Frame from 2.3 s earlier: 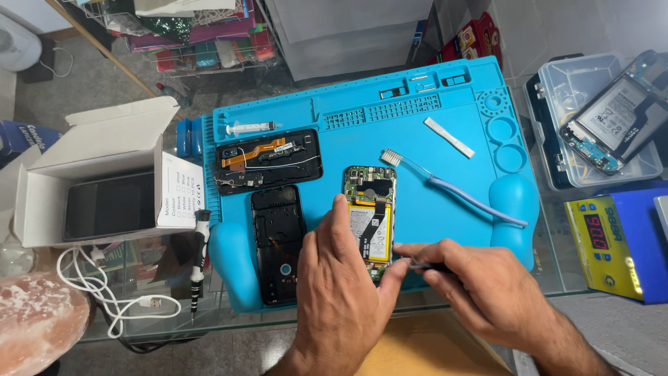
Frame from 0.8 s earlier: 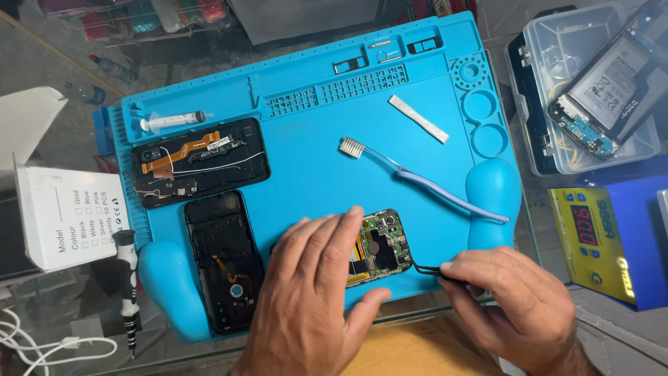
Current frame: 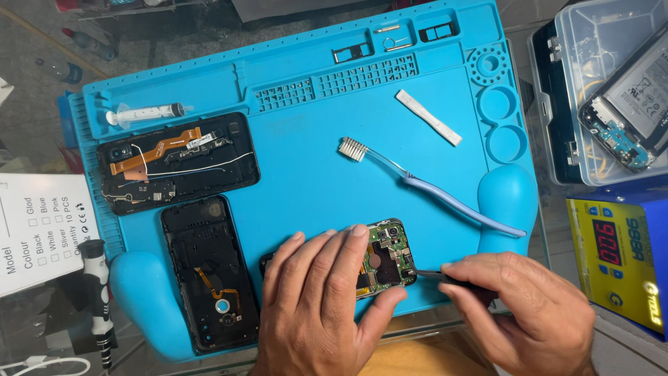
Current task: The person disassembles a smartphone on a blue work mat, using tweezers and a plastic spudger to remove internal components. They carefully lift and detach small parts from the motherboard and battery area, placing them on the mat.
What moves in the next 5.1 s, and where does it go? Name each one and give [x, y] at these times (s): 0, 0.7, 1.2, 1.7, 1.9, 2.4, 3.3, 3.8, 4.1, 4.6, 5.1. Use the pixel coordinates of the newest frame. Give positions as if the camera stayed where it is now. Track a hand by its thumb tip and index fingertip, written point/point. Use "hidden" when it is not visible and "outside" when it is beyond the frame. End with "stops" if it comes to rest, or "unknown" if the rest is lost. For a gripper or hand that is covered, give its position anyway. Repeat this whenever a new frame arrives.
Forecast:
black curved tweezers: [463, 283] [464, 282] [462, 281] [458, 281] [457, 280] [456, 282] [457, 283] [457, 281] [458, 280] [456, 281] [493, 275]
right hand: [443, 283]/[449, 269] [448, 284]/[448, 264] [441, 281]/[443, 266] [437, 280]/[439, 268] [436, 278]/[439, 269] [435, 280]/[439, 271] [441, 280]/[441, 268] [440, 281]/[439, 267] [439, 281]/[440, 267] [434, 279]/[438, 269] [472, 276]/[484, 263]

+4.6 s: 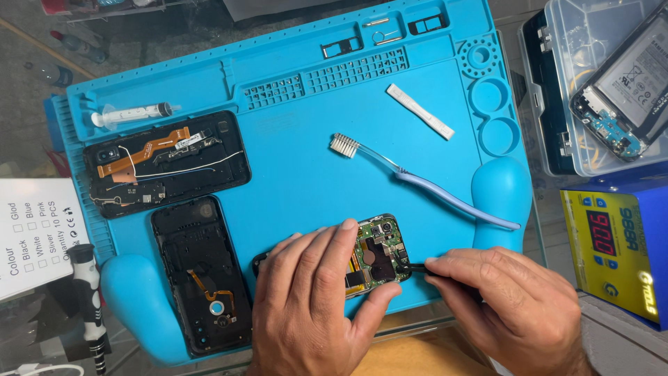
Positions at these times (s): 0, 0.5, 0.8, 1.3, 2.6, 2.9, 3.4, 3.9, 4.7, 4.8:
opened smartphone with exposed motherboard and yellow-edged battery: [332, 263] [333, 262] [331, 261] [334, 264] [337, 287] [341, 286] [344, 276] stops
black curved tweezers: [450, 275] [487, 268] [484, 270] [479, 271] [477, 268] [484, 259] [457, 278] [448, 274] stops
left hand: [404, 280]/[349, 225] [403, 279]/[349, 225] [402, 281]/[349, 225] [406, 284]/[353, 222] [377, 294]/[357, 235] [385, 286]/[349, 232] [387, 296]/[360, 227] stops
right hand: [428, 274]/[431, 263] [467, 270]/[477, 256] [477, 266]/[473, 251] [468, 270]/[465, 255] [464, 265]/[463, 249] [469, 262]/[472, 246] [438, 278]/[440, 267] [433, 273]/[434, 262] stops

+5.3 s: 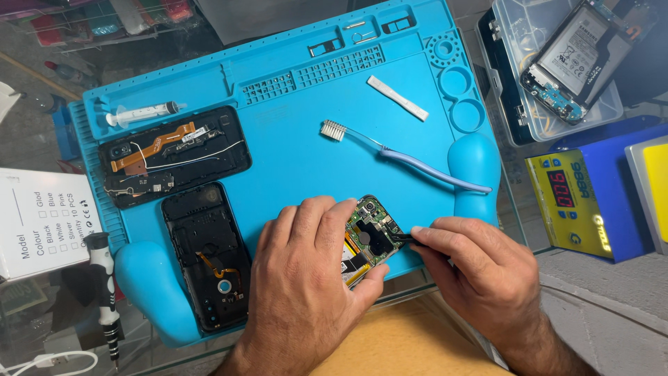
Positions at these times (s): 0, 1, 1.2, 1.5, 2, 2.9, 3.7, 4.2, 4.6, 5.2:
black curved tweezers: [430, 244] [440, 246] [452, 243] [465, 253] [460, 244] [456, 237] [448, 229] stops
left hand: [384, 270]/[352, 204] [385, 269]/[353, 205] [384, 271]/[360, 208] [387, 267]/[376, 212] [386, 274]/[381, 206] [383, 260]/[395, 208] [384, 271]/[383, 199] stops
right hand: [418, 241]/[418, 233] [425, 244]/[427, 234] [440, 245]/[439, 233] [464, 257]/[453, 237] [458, 239]/[443, 224] [450, 232]/[437, 227] [432, 226]/[430, 217] [430, 224]/[428, 216] stops

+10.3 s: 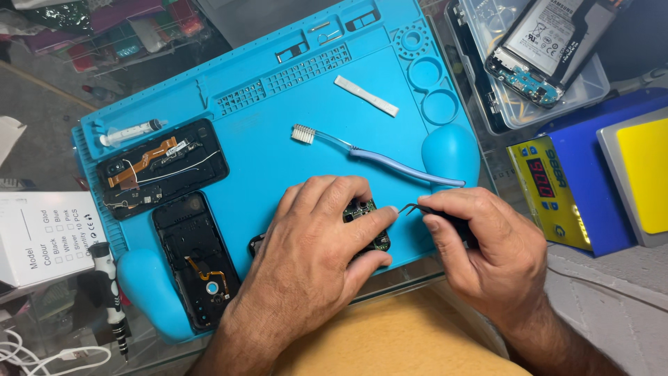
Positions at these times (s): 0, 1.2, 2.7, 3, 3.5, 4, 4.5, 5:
black curved tweezers: [440, 215] [440, 217] [419, 238] [413, 237] [416, 238] [446, 232] [437, 234] [437, 229]
left hand: [390, 262]/[392, 217] [376, 248]/[368, 217] [368, 241]/[363, 209] [368, 242]/[360, 210] [354, 225]/[375, 206] [356, 221]/[362, 225] [362, 229]/[359, 224] [363, 229]/[358, 225]
right hand: [431, 214]/[426, 203] [427, 215]/[424, 205] [409, 243]/[405, 226] [400, 239]/[396, 226] [399, 240]/[396, 231] [430, 232]/[435, 227] [422, 234]/[424, 229] [422, 229]/[425, 223]

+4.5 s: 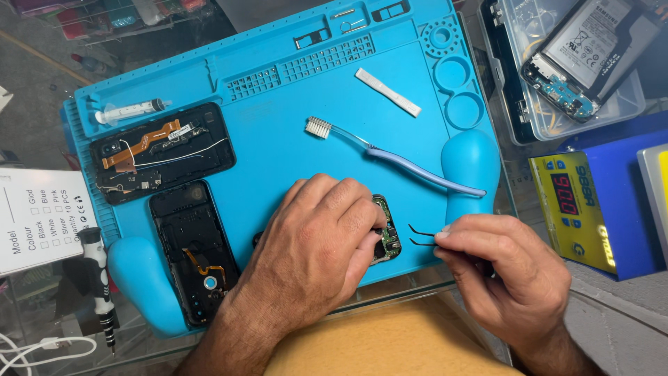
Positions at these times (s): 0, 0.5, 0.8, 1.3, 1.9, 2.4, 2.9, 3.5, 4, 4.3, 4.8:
black curved tweezers: [455, 245] [455, 240] [454, 240] [453, 241] [453, 241] [452, 241] [452, 241] [452, 240] [445, 241] [439, 236] [453, 217]
tiny black phone component: hidden hidden hidden hidden hidden hidden hidden hidden [364, 262] [311, 363] [161, 322]
left hand: [377, 234]/[375, 229] [378, 235]/[373, 230] [374, 234]/[373, 229] [374, 234]/[372, 230] [373, 234]/[365, 232] [374, 233]/[366, 234] [371, 222]/[364, 240] [369, 224]/[366, 235] [359, 258]/[360, 257] [307, 361]/[308, 347] [162, 328]/[158, 319]
right hand: [439, 243]/[443, 239] [438, 238]/[443, 232] [436, 238]/[442, 232] [436, 238]/[441, 233] [435, 238]/[440, 233] [434, 238]/[440, 233] [435, 237]/[439, 232] [436, 237]/[439, 232] [435, 241]/[440, 237] [422, 234]/[430, 228] [437, 218]/[445, 205]

